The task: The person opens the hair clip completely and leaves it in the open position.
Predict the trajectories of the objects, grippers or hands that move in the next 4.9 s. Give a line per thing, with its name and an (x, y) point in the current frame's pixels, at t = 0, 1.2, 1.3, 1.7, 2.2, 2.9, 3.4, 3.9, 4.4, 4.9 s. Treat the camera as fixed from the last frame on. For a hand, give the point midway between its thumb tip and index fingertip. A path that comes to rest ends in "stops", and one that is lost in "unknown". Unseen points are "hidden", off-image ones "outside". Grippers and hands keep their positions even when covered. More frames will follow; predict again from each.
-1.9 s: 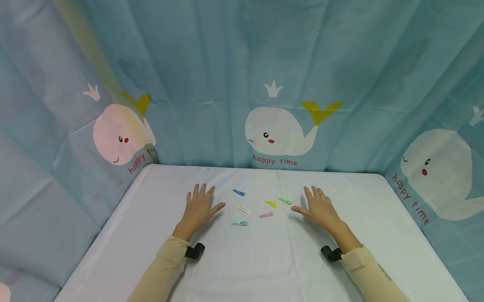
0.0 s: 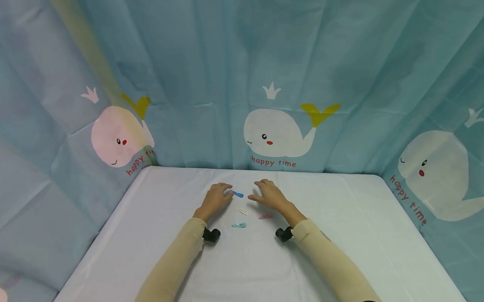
blue hair clip: (238, 194) (238, 196) (238, 196) (239, 196) (239, 196) (242, 197) (246, 200) stops
left hand: (227, 192) (230, 195) (230, 196) (230, 197) (230, 197) (234, 199) stops
right hand: (247, 191) (237, 197) (238, 197) (238, 198) (239, 198) (242, 199) (245, 201) (248, 203) (248, 203) (244, 203)

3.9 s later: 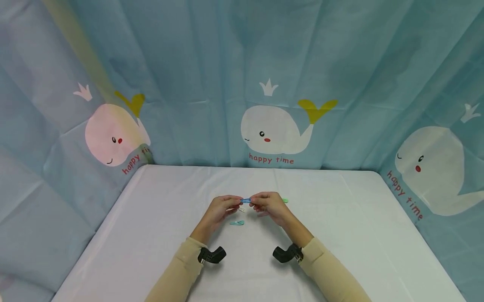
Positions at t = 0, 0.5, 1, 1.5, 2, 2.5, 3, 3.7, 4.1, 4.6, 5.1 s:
blue hair clip: (246, 200) (245, 201) (244, 200) (243, 199) (243, 199) (243, 200) (243, 199) (244, 198) (245, 194) (242, 191) (240, 188)
left hand: (237, 201) (237, 201) (233, 200) (234, 200) (234, 199) (234, 200) (234, 200) (235, 197) (235, 193) (231, 190) (229, 187)
right hand: (246, 201) (246, 201) (242, 201) (242, 200) (243, 199) (243, 200) (243, 200) (244, 198) (244, 195) (244, 193) (239, 190)

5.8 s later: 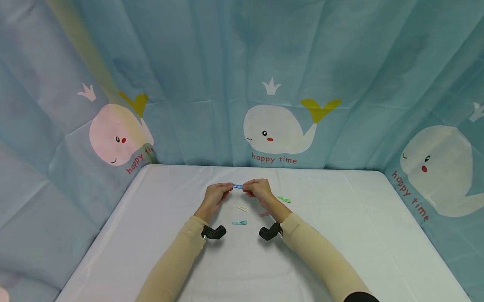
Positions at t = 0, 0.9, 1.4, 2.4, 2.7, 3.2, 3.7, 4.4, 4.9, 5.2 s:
left hand: (227, 186) (226, 193) (226, 196) (231, 201) (234, 206) (235, 209) (235, 209) (235, 207) stops
right hand: (238, 187) (238, 192) (238, 194) (240, 201) (241, 207) (240, 212) (240, 211) (241, 207) (242, 204) (242, 203)

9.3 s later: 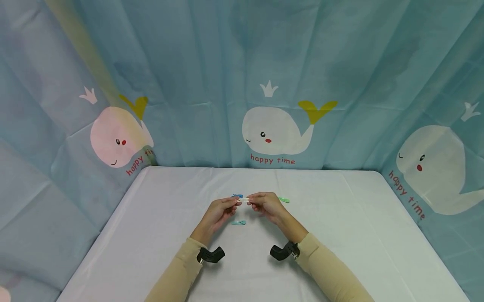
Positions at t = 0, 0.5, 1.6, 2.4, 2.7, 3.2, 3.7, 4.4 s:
white hair clip: (244, 200) (243, 199) (242, 195) (236, 195) (235, 196) (233, 199) stops
left hand: (233, 201) (233, 199) (232, 196) (226, 195) (225, 196) (223, 198) (222, 202) (222, 203)
right hand: (243, 200) (243, 198) (243, 195) (237, 196) (235, 198) (233, 200) (232, 204) (232, 209)

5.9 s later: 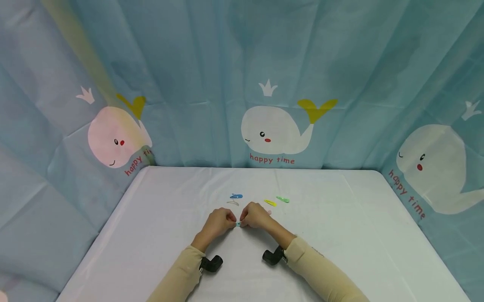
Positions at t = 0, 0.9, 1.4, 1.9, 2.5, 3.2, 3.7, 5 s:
teal hair clip: (238, 224) (239, 221) (241, 219) (242, 217) (242, 214) (244, 209) stops
left hand: (230, 225) (231, 223) (232, 221) (233, 219) (233, 215) (235, 209) stops
right hand: (236, 227) (239, 221) (240, 219) (240, 218) (242, 215) (244, 209) stops

